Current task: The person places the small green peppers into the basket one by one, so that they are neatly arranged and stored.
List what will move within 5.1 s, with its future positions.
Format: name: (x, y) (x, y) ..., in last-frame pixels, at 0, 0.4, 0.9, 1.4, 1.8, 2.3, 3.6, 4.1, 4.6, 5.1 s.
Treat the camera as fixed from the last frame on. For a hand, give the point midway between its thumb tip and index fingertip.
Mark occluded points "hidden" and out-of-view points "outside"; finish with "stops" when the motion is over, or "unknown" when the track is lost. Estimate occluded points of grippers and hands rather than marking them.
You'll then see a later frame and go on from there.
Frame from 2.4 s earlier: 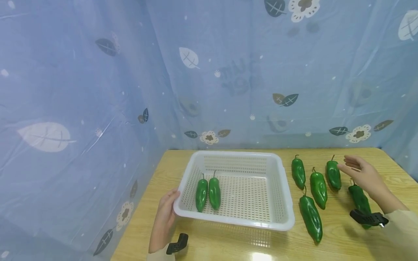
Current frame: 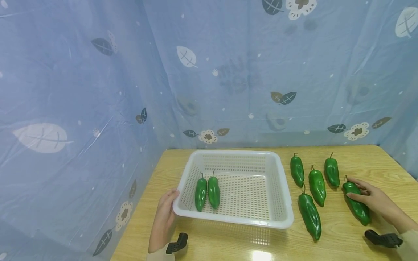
green pepper: (356, 202) (357, 203) (357, 203) (357, 197) (353, 189) (343, 184) (305, 168) (293, 165) (279, 163) (263, 164)
right hand: (351, 184) (352, 185) (353, 185) (353, 179) (349, 173) (339, 168) (301, 153) (288, 150) (275, 148) (258, 151)

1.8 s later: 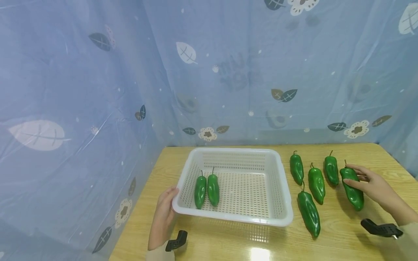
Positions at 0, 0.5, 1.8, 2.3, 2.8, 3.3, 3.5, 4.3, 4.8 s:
green pepper: (353, 188) (343, 183) (305, 166) (293, 163) (280, 161) (264, 162) (257, 165) (238, 175) (230, 181)
right hand: (349, 171) (339, 166) (301, 151) (288, 148) (275, 146) (258, 149) (251, 152) (231, 163) (223, 171)

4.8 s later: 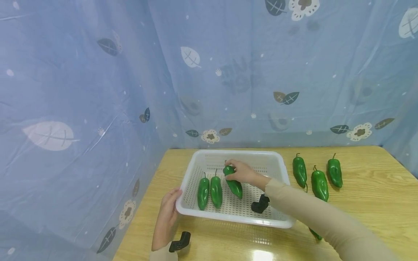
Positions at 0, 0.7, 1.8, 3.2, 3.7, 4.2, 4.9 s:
green pepper: (233, 182) (229, 188) (226, 192) stops
right hand: (226, 172) (222, 179) (220, 183) (230, 164) (244, 150) (268, 138) (308, 141)

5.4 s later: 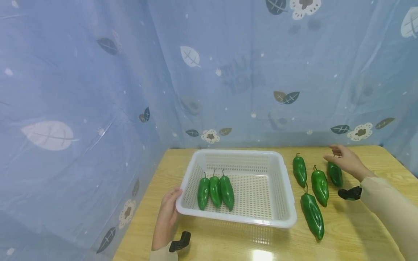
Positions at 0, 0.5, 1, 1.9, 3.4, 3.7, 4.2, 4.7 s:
green pepper: (335, 174) (335, 174) (335, 173) (334, 173) (334, 165) (333, 164) (329, 162) (318, 160)
right hand: (330, 150) (338, 160) (335, 162) (330, 163) (333, 154) (332, 153) (327, 151) (317, 149)

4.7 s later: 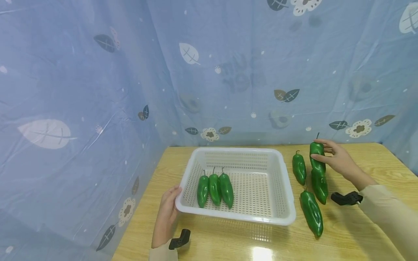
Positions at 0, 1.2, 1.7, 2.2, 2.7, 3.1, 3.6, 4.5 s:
green pepper: (318, 159) (286, 160) (274, 160) (266, 159) (253, 163) (245, 166) (240, 170) (237, 184)
right hand: (317, 147) (283, 148) (269, 148) (261, 148) (248, 152) (240, 157) (234, 162) (230, 177)

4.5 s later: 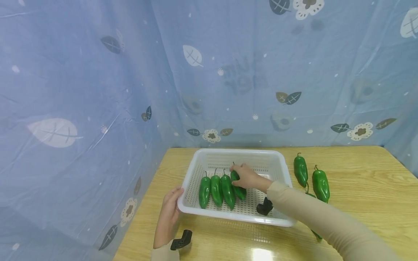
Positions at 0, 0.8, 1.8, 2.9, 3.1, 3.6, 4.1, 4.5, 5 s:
right hand: (232, 178) (232, 183) (234, 181) (236, 171) (240, 163) (268, 144) (305, 148) (322, 165) (318, 172)

